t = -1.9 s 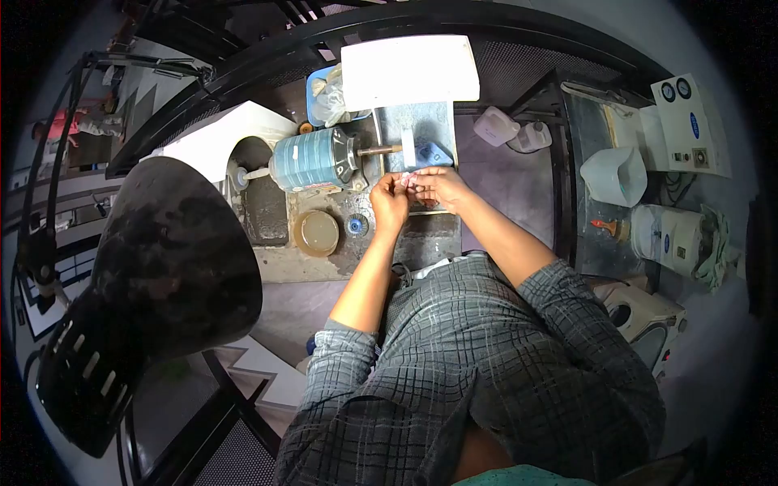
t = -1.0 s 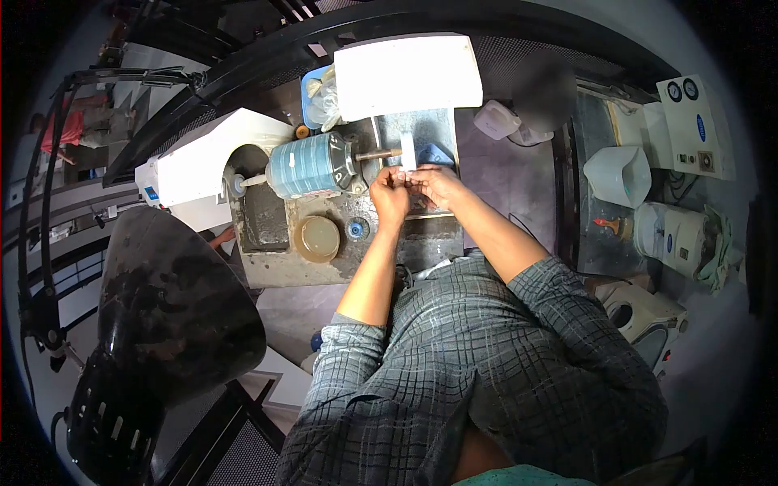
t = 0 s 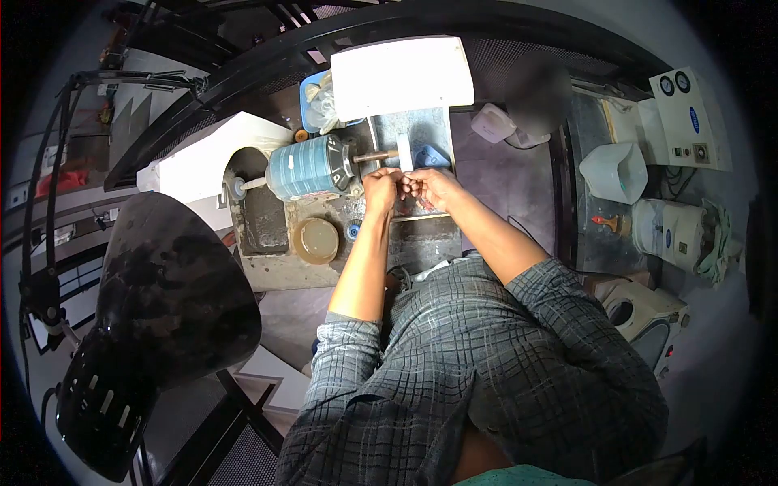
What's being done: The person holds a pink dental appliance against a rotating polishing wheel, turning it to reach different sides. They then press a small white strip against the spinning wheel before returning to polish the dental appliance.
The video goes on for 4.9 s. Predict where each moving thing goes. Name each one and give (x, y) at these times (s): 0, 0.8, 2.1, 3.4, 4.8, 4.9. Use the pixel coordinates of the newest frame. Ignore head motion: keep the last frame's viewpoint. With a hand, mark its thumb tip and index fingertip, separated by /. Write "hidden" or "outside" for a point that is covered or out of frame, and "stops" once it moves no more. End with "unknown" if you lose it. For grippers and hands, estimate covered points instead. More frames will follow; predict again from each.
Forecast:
small pink partial denture: (405, 175) (406, 178) (406, 178) (403, 200) (396, 202) (394, 199)
left hand: (398, 169)/(402, 171) (400, 175)/(401, 173) (403, 174)/(404, 175) (399, 200)/(398, 201) stops
right hand: (408, 169)/(406, 176) (406, 173)/(406, 175) (410, 172)/(409, 174) (433, 191)/(430, 189) (425, 207)/(427, 200) (420, 210)/(424, 206)

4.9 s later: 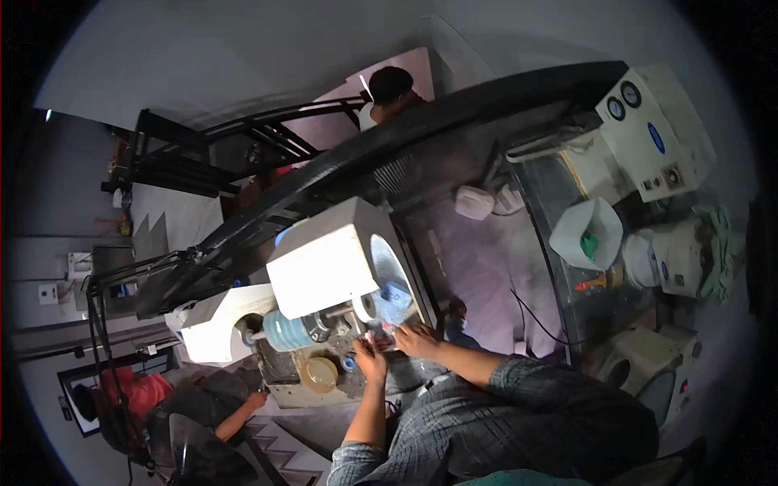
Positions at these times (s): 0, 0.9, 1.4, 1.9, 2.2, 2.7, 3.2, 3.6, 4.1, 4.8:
small pink partial denture: (370, 337) (372, 333) (368, 322) (369, 321) (367, 321) (364, 321) (368, 320) (374, 321) stops
left hand: (371, 335)/(369, 336) (372, 334)/(372, 333) (366, 324)/(367, 321) (364, 318)/(367, 319) (363, 322)/(366, 320) (364, 323)/(362, 320) (365, 321)/(366, 319) (370, 319)/(372, 319) stops
right hand: (398, 336)/(401, 332) (378, 329)/(376, 328) (374, 318)/(374, 321) (374, 318)/(375, 320) (373, 319)/(372, 321) (370, 320)/(370, 321) (374, 319)/(373, 319) stops

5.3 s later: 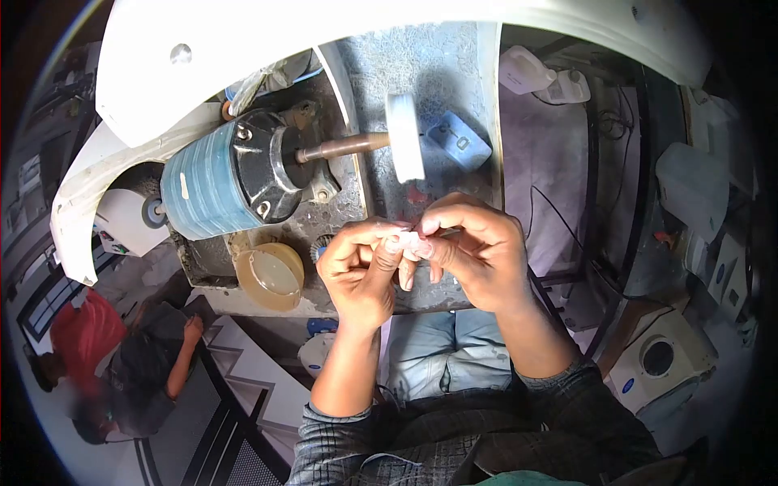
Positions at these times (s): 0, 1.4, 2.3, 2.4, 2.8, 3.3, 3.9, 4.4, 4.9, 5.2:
small pink partial denture: (408, 241) (414, 184) (413, 225) (415, 226) (415, 210) (406, 190) (412, 230) (424, 218) (422, 210) (422, 207)
left hand: (394, 238)/(394, 227) (398, 182)/(409, 181) (402, 224)/(401, 213) (404, 224)/(404, 212) (398, 205)/(407, 198) (389, 177)/(404, 179) (400, 231)/(397, 221) (414, 221)/(417, 219) (411, 214)/(413, 212) (412, 211)/(415, 209)
right hand: (429, 241)/(426, 227) (420, 190)/(417, 188) (429, 232)/(426, 217) (431, 235)/(429, 218) (431, 226)/(431, 215) (412, 202)/(413, 194) (434, 234)/(427, 217) outside outside outside

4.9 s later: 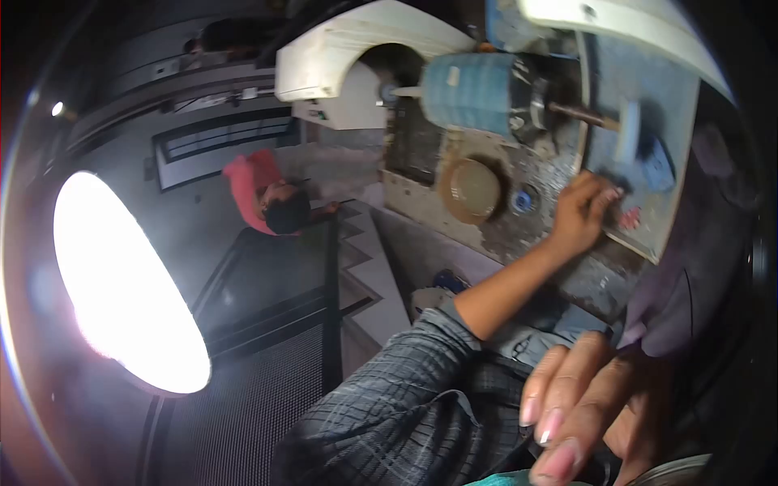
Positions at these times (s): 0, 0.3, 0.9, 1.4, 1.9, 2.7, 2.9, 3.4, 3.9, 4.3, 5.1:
small pink partial denture: (619, 192) (618, 192) (618, 190) (617, 188) (617, 189) (615, 190) (615, 185) (614, 175) (618, 167) (623, 168) (627, 172)
left hand: (610, 190)/(612, 190) (610, 191)/(612, 190) (611, 187)/(614, 188) (610, 187)/(611, 186) (610, 188)/(611, 186) (607, 189)/(609, 187) (607, 185)/(609, 183) (603, 174)/(606, 168) (607, 165)/(610, 166) (616, 159)/(619, 161) (622, 164)/(626, 167)
right hand: outside outside/(564, 459) unknown

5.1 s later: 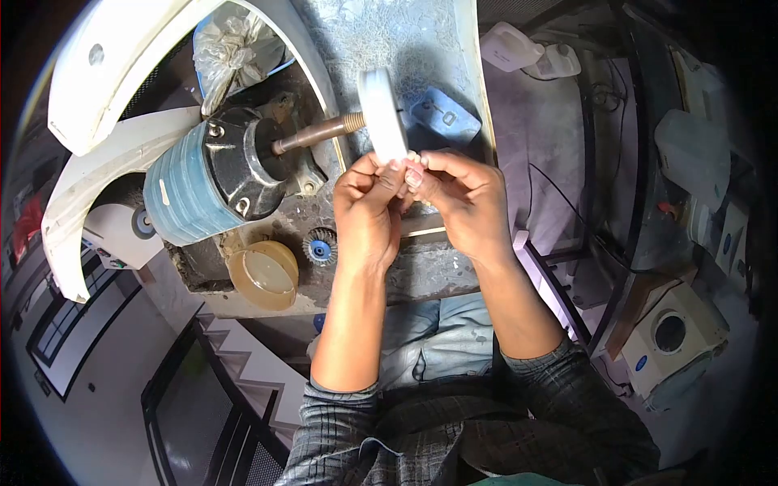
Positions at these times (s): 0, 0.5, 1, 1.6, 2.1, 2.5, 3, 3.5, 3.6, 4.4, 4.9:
small pink partial denture: (408, 160) (408, 154) (412, 159) (409, 157) (404, 159) (401, 162) (401, 165) (399, 163) (399, 164) (386, 201) (396, 179)
left hand: (397, 156)/(405, 154) (399, 150)/(408, 142) (401, 159)/(405, 150) (393, 156)/(402, 147) (393, 152)/(401, 143) (397, 160)/(400, 146) (395, 164)/(397, 152) (390, 162)/(398, 152) (389, 159)/(397, 151) (381, 196)/(381, 186) (384, 177)/(392, 169)
right hand: (415, 170)/(414, 158) (413, 153)/(408, 147) (420, 166)/(419, 153) (411, 164)/(408, 154) (409, 160)/(407, 158) (418, 165)/(417, 151) (419, 168)/(418, 154) (409, 164)/(409, 157) (410, 165)/(410, 158) (409, 205)/(405, 190) (414, 194)/(409, 183)

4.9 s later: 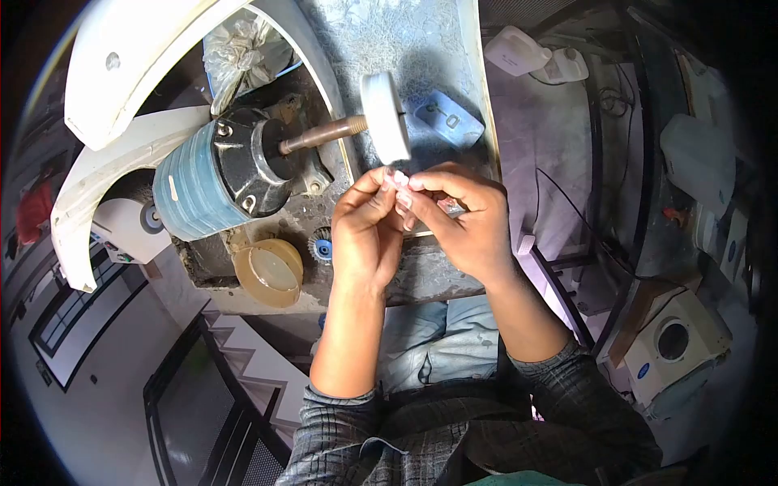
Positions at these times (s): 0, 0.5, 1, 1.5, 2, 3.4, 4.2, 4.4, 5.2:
small pink partial denture: (399, 180) (380, 175) (367, 232) (408, 161) (412, 156) (411, 164) (377, 184) (398, 193) (415, 161)
left hand: (387, 177)/(395, 170) (366, 173)/(380, 163) (355, 227)/(363, 217) (397, 156)/(405, 148) (398, 154)/(408, 147) (395, 159)/(410, 160) (359, 185)/(370, 177) (385, 192)/(389, 175) (405, 158)/(411, 150)
right hand: (416, 195)/(411, 184) (395, 188)/(395, 181) (393, 236)/(391, 225) (411, 170)/(413, 165) (417, 163)/(417, 159) (415, 175)/(414, 172) (387, 196)/(383, 191) (410, 204)/(409, 197) (423, 167)/(424, 162)

